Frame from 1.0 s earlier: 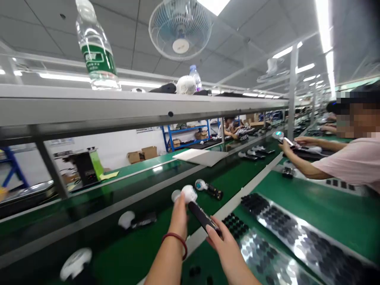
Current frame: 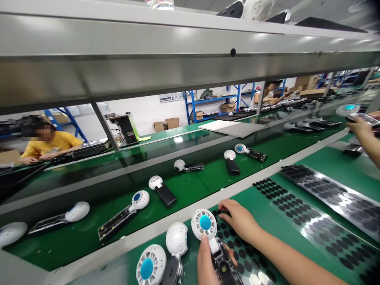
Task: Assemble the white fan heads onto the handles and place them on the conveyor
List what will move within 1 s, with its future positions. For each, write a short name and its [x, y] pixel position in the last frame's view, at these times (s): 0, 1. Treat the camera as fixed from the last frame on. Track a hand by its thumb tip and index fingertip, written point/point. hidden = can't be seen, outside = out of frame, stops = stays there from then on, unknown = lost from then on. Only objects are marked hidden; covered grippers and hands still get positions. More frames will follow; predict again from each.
white-headed handheld fan with black handle: [214, 248] [217, 256]
left hand: [212, 240]/[212, 235] [201, 224]/[210, 227]
right hand: [219, 212]/[220, 212] [225, 252]/[224, 265]

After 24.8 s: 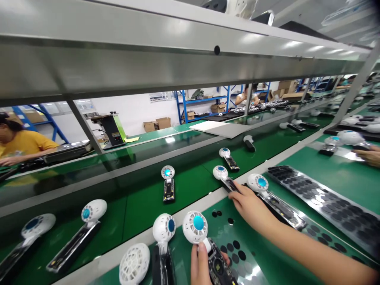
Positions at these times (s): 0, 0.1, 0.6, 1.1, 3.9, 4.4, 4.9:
white-headed handheld fan with black handle: [209, 252] [210, 252] [211, 250] [212, 248] [221, 156] [182, 183] [182, 183]
white-headed handheld fan with black handle: [228, 183] [236, 190] [251, 205] stops
white-headed handheld fan with black handle: hidden hidden hidden hidden [192, 173] [194, 198] [196, 225]
right hand: [235, 197]/[230, 199] [249, 212]/[245, 215] [244, 244]/[236, 245] [228, 266]/[224, 272] [213, 166]/[213, 164] [228, 206]/[217, 192] [205, 223]/[198, 224]

